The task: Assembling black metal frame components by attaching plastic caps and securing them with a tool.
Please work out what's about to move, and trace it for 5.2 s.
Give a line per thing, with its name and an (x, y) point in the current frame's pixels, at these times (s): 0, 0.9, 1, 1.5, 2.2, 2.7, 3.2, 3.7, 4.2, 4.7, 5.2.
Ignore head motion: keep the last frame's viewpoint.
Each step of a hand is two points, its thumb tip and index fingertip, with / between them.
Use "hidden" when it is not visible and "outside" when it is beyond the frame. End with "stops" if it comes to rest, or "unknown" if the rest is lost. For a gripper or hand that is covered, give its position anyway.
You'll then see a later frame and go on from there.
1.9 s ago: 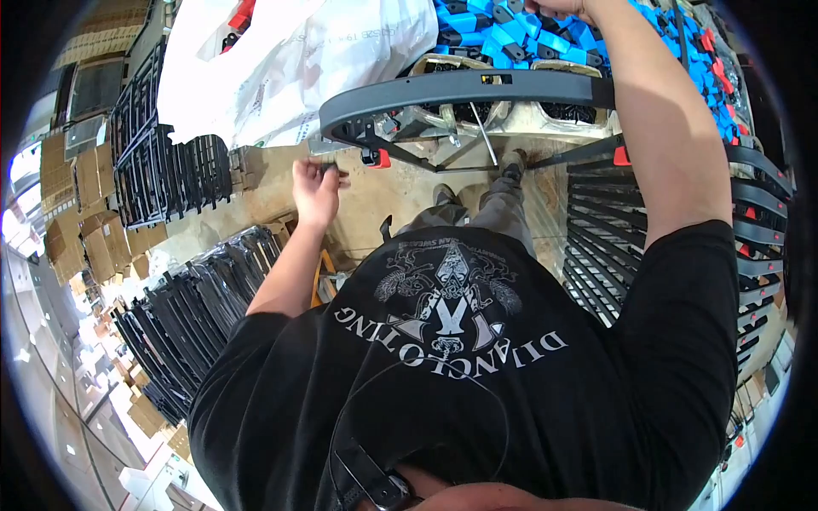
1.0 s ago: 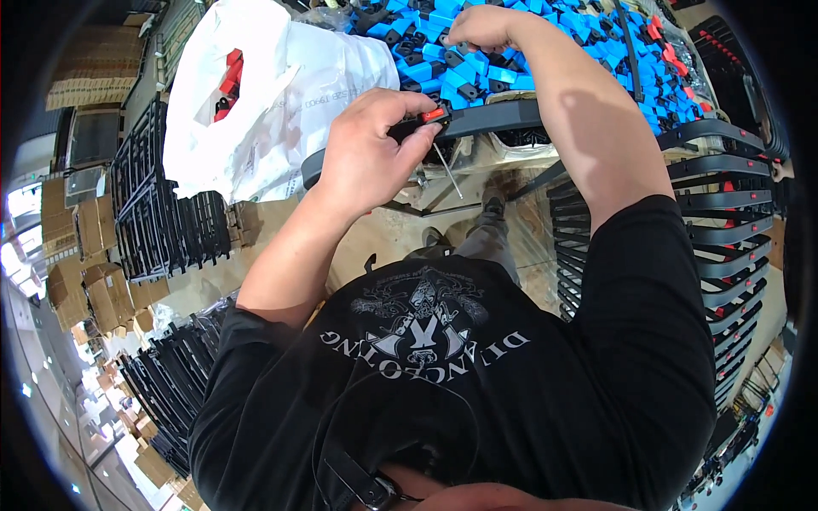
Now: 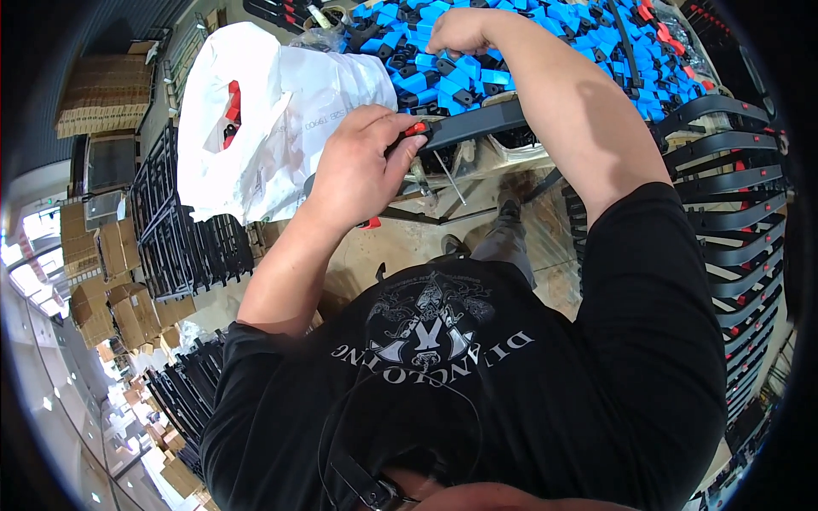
black metal frame with red fittings: (468, 125) (468, 125) (468, 125) (468, 125) (468, 125) (459, 123) (482, 135) (494, 267) (538, 338) (506, 362) (472, 373)
small red and black latch: (414, 129) hidden hidden hidden (425, 131) (431, 126) (447, 139) (465, 235) (476, 320) (402, 328) (406, 299)
left hand: (417, 142)/(409, 125) (506, 116)/(486, 105) (508, 119)/(482, 110) (511, 113)/(482, 101) (408, 103)/(411, 114) (430, 127)/(422, 144) (435, 146)/(444, 153) (460, 280)/(449, 273) (492, 374)/(514, 357) (412, 370)/(426, 337) (380, 348)/(384, 329)
right hand: (427, 50)/(443, 51) (426, 44)/(436, 45) (430, 47)/(442, 52) (422, 48)/(431, 47) (437, 46)/(440, 45) (432, 46)/(436, 43) (469, 51)/(461, 46) (465, 194)/(477, 192) (548, 304)/(546, 288) (545, 421)/(572, 396) (515, 421)/(527, 419)

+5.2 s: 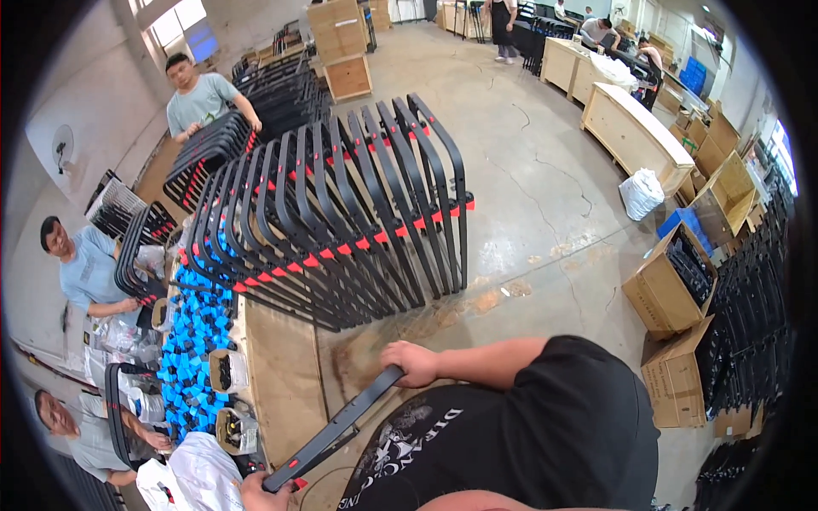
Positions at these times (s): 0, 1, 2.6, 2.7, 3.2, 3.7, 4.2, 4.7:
black metal frame with red fittings: (337, 428) (564, 198) (435, 135) (434, 134) (449, 142) (449, 142) (449, 142) hidden
small red and black latch: (291, 465) (512, 247) (409, 211) (405, 207) (405, 184) hidden hidden hidden
left hand: (283, 484)/(270, 476) (479, 236)/(479, 234) (470, 168)/(471, 173) (468, 165)/(465, 171) (508, 249)/(509, 264) (553, 341)/(556, 345) (564, 380)/(567, 381) (536, 436)/(541, 432)
right hand: (395, 385)/(389, 373) (612, 163)/(616, 168) (416, 109)/(413, 110) (418, 109)/(410, 109) (487, 166)/(485, 166) (462, 244)/(456, 245) (434, 316)/(435, 314) (389, 418)/(392, 414)

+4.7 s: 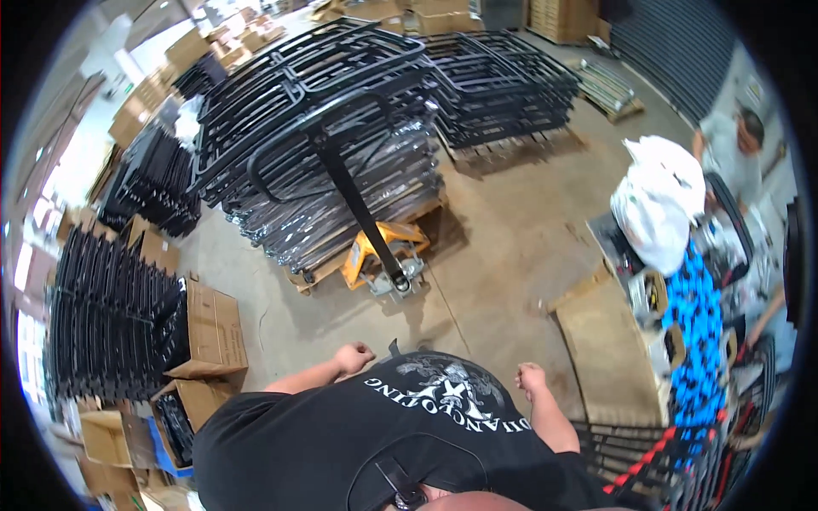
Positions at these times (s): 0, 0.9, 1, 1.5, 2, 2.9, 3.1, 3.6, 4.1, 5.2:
bare black metal frame: hidden hidden hidden (313, 47) (313, 47) (309, 41) (319, 26) outside outside (426, 25)
left hand: (371, 357)/(365, 359) (489, 139)/(486, 137) (474, 109)/(469, 108) (404, 57)/(400, 60) (405, 61)/(398, 62) (415, 53)/(410, 56) (415, 52)/(410, 55) (414, 52)/(409, 58) (414, 51)/(407, 59) (343, 55)/(349, 59)
right hand: (517, 366)/(515, 371) (557, 192)/(556, 195) (554, 172)/(553, 175) (521, 130)/(521, 133) (434, 55)/(436, 57) (344, 13)/(340, 25) (345, 7)/(347, 14) outside outside outside

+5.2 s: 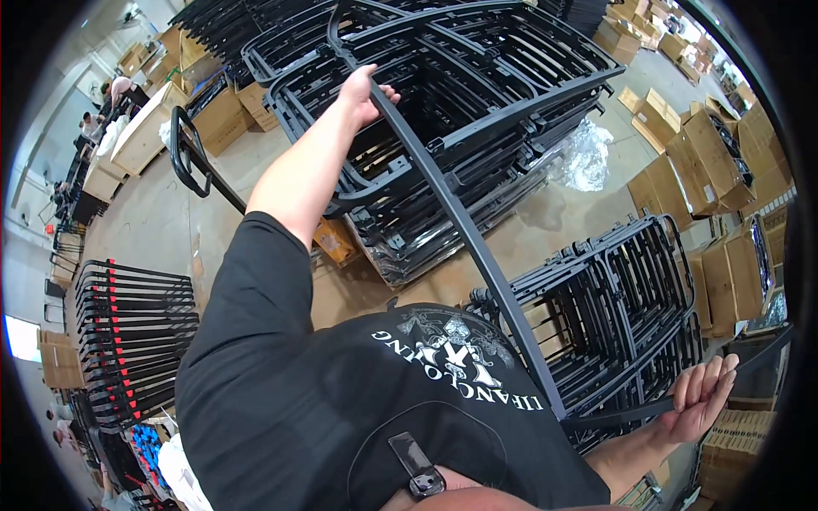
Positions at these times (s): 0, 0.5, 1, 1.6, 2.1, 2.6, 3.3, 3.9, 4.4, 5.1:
bare black metal frame: (562, 204) (513, 159) (223, 277) (145, 394) (126, 372) (61, 389) (115, 310) (161, 383) (193, 395) (195, 439)
left hand: (377, 69)/(381, 81) (198, 3)/(198, 23) unknown
right hand: (731, 371)/(723, 377) (724, 337)/(707, 344) (579, 89)/(549, 125) (116, 185)/(120, 208) (123, 265)/(129, 271) (136, 295)/(143, 289) (75, 249)/(70, 251) (88, 355)/(84, 357) (118, 402)/(116, 407) (131, 426)/(130, 436)

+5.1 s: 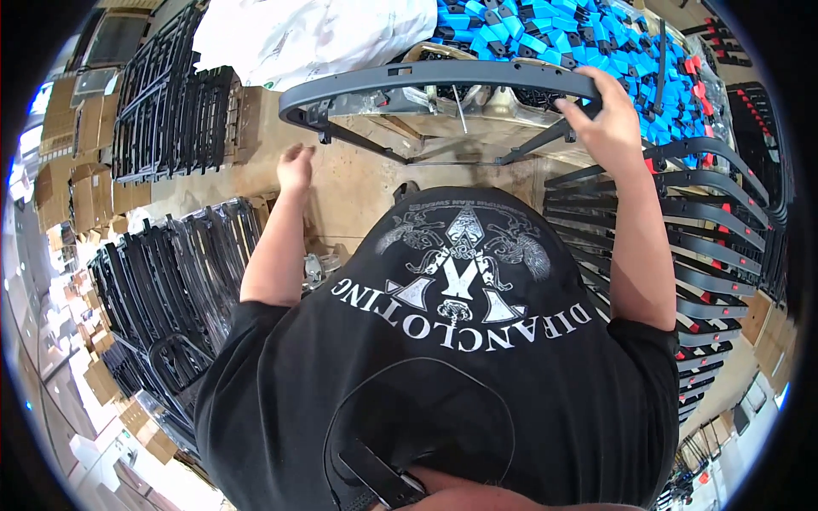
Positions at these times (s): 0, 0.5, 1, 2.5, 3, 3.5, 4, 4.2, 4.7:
bare black metal frame: (441, 77) (442, 54) (463, 51) stops
left hand: (310, 146)/(303, 145) (302, 53)/(315, 59) (293, 53)/(304, 59) (388, 6)/outside (425, 93)/(418, 95) (442, 98)/(443, 92) (447, 97)/(437, 90) (445, 98)/(436, 91) (437, 98)/(430, 94)
right hand: (564, 103)/(577, 70) (593, 89)/(596, 75) (607, 131)/(619, 133) (555, 79)/(544, 86) (541, 177)/(541, 190) (545, 211)/(542, 220) (536, 199)/(533, 209) (533, 200)/(530, 209) (531, 207)/(530, 215)

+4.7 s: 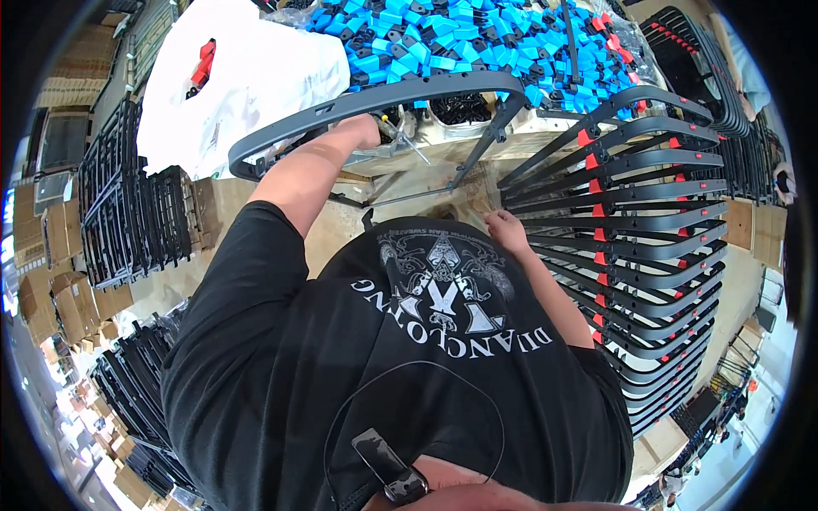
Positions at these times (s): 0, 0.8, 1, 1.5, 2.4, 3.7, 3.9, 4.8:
handful of black screws: hidden hidden (461, 202) (441, 193) (522, 220) hidden hidden hidden
left hand: (369, 142)/(362, 140) (354, 117)/(348, 114) (390, 142)/(389, 135) (396, 190)/(390, 178) (246, 100)/(233, 91) (246, 72)/(244, 75) (239, 65)/(239, 68) (219, 65)/(218, 54)
right hand: (484, 215)/(487, 223) (485, 203)/(487, 210) (456, 179)/(452, 194) (434, 174)/(430, 183) (517, 202)/(512, 208) (463, 215)/(457, 218) (464, 218)/(459, 221) (481, 221)/(480, 228)

